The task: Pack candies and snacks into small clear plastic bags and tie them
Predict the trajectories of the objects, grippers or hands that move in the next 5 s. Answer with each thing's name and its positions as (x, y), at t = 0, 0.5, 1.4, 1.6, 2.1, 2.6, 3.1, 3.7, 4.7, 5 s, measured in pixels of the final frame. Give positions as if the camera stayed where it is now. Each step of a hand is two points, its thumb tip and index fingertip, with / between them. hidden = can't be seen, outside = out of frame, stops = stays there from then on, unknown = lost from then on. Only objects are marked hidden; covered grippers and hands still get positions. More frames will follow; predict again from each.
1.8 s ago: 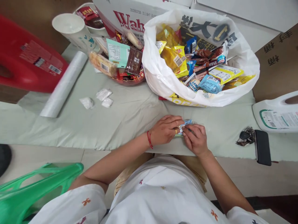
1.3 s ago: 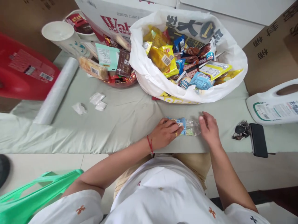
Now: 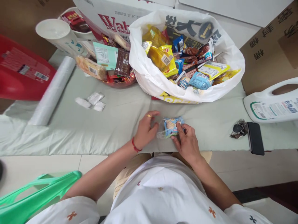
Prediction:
left hand: (158, 123)/(162, 114) (158, 123)/(155, 127) (154, 140)/(165, 126) (159, 138)/(168, 131) (159, 143)/(166, 131) (170, 135)/(168, 138) (173, 131)/(173, 129) (170, 132)/(173, 122) (173, 120)/(172, 120) (159, 125)/(164, 122)
right hand: (173, 137)/(176, 122) (174, 135)/(176, 122) (174, 134)/(174, 122) (174, 134)/(174, 123) (174, 134)/(174, 123) (174, 134)/(173, 123) (175, 135)/(173, 124) (176, 129)/(175, 123) (177, 132)/(175, 123) (181, 136)/(184, 121)

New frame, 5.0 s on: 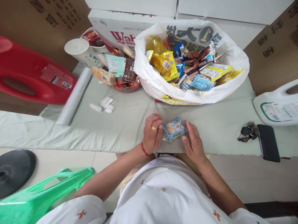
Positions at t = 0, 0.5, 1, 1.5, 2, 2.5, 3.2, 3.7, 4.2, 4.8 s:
small clear plastic bag: (174, 130) (170, 130) (176, 130) (180, 129) (179, 130) (173, 133) (167, 130) (182, 126) stops
slim light green snack packet: hidden hidden hidden hidden hidden hidden (165, 133) (170, 132) (174, 132) (173, 137)
left hand: (160, 126)/(166, 122) (154, 133)/(161, 135) (169, 138)/(170, 138) (174, 137)/(172, 129) (175, 135)/(174, 130) (166, 148)/(169, 149) (155, 144)/(159, 143) (170, 133)/(177, 131) (171, 129)/(174, 121) (169, 126)/(176, 124)
right hand: (182, 137)/(185, 121) (178, 141)/(177, 128) (187, 126)/(185, 125) (193, 123)/(194, 119) (189, 125)/(183, 123) (182, 131)/(177, 131) (179, 133)/(176, 128) (177, 137)/(177, 132) (176, 135)/(178, 130) (180, 141)/(178, 138)

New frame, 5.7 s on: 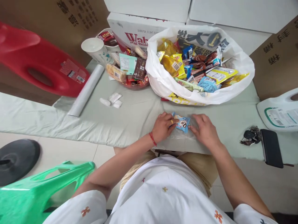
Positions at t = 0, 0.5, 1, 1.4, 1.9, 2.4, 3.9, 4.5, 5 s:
small clear plastic bag: (184, 129) (183, 129) (184, 128) (182, 126) (187, 126) (178, 121) (177, 122) (179, 125) hidden
left hand: (176, 124)/(178, 121) (170, 125)/(179, 121) (179, 130)/(184, 129) (178, 124)/(177, 126) (179, 121)/(179, 118) (174, 124)/(176, 118) (171, 136)/(176, 124) (174, 124)/(178, 135) (151, 135)/(153, 137)
right hand: (191, 123)/(191, 118) (184, 143)/(184, 134) (187, 130)/(184, 130) (185, 124)/(185, 127) (195, 127)/(199, 125) (176, 127)/(172, 122) (177, 135)/(173, 122) (183, 129)/(181, 117) unknown

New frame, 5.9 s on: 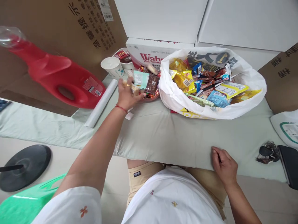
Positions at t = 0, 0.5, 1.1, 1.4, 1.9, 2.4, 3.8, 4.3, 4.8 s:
mint green snack packet: (141, 79) (144, 77) (139, 69) (136, 63) (129, 53) (201, 47) (202, 93) stops
dark brown snack packet: (152, 83) (154, 84) (153, 81) (148, 76) (118, 51) (194, 40) (221, 97) stops
orange pastry in clear wrapper: (135, 89) hidden hidden hidden hidden (177, 55) (237, 138) (246, 139) (257, 95)
clear packet with red ends: hidden hidden hidden (149, 75) (132, 69) (193, 67) (209, 106) stops
silver snack pouch: hidden hidden hidden hidden hidden hidden hidden (147, 66) (171, 48)
small red snack packet: hidden hidden hidden hidden hidden hidden hidden (143, 58) (153, 35)
pinkish pastry in clear wrapper: (153, 69) (153, 69) (153, 69) (153, 69) (153, 69) hidden hidden (148, 74) (172, 67)
left hand: (144, 94)/(131, 80) (152, 96)/(150, 77) (152, 99)/(155, 88) (151, 88)/(149, 78) (126, 68)/(123, 52) (185, 77)/(195, 34) (161, 86)/(162, 77) (150, 66)/(149, 57) (166, 35)/(169, 38)
right hand: (214, 152)/(211, 149) (213, 152)/(211, 148) (214, 152)/(212, 148) (214, 152)/(212, 148) (214, 152)/(212, 148) (214, 152)/(212, 148) (232, 144)/(242, 135) (238, 142)/(246, 137) (260, 93)/(255, 96)

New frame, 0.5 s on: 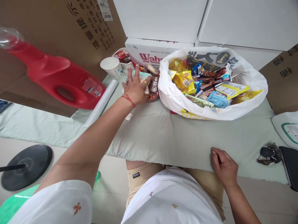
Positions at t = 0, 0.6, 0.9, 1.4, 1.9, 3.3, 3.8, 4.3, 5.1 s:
mint green snack packet: (144, 77) (138, 69) (135, 64) (128, 53) (201, 46) (202, 93) stops
dark brown snack packet: (154, 85) (153, 81) (148, 76) (116, 51) (192, 40) (222, 99) stops
orange pastry in clear wrapper: hidden hidden hidden hidden (178, 54) (237, 138) (246, 139) (256, 94) (226, 86)
clear packet with red ends: hidden hidden (148, 75) (131, 70) (194, 66) (209, 106) stops
silver snack pouch: hidden hidden hidden hidden hidden hidden (147, 66) (169, 48) hidden
small red snack packet: hidden hidden hidden hidden hidden hidden (142, 58) (151, 35) (140, 42)
pinkish pastry in clear wrapper: (153, 69) (153, 69) (153, 69) (153, 69) hidden hidden (148, 74) (171, 67) (187, 69)
left hand: (152, 96)/(150, 78) (151, 99)/(154, 88) (150, 88)/(149, 78) (125, 69)/(121, 52) (183, 78)/(194, 33) (160, 86)/(161, 77) (149, 66)/(148, 58) (164, 35)/(168, 38) (157, 59)/(151, 53)
right hand: (214, 153)/(211, 149) (214, 153)/(212, 149) (214, 153)/(212, 149) (215, 153)/(212, 149) (214, 153)/(213, 149) (233, 145)/(243, 136) (239, 143)/(247, 137) (262, 94)/(256, 97) unknown

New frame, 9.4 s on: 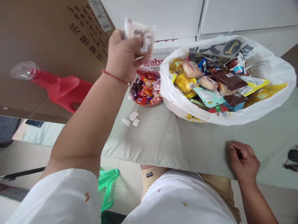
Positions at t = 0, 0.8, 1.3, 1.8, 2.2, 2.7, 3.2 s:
round pastry in whitish wrapper: (140, 37) (207, 70) stops
small dark wrapped snack: (138, 84) (138, 84) (143, 61) (219, 75) stops
small dark wrapped snack: (135, 90) hidden hidden hidden (140, 85) (194, 57) (213, 80)
left hand: (150, 37)/(144, 32) (135, 98)/(140, 89) (150, 73)/(152, 59) (140, 71)/(138, 72) (141, 82)/(141, 80) (179, 54)/(182, 29) (149, 108)/(148, 106)

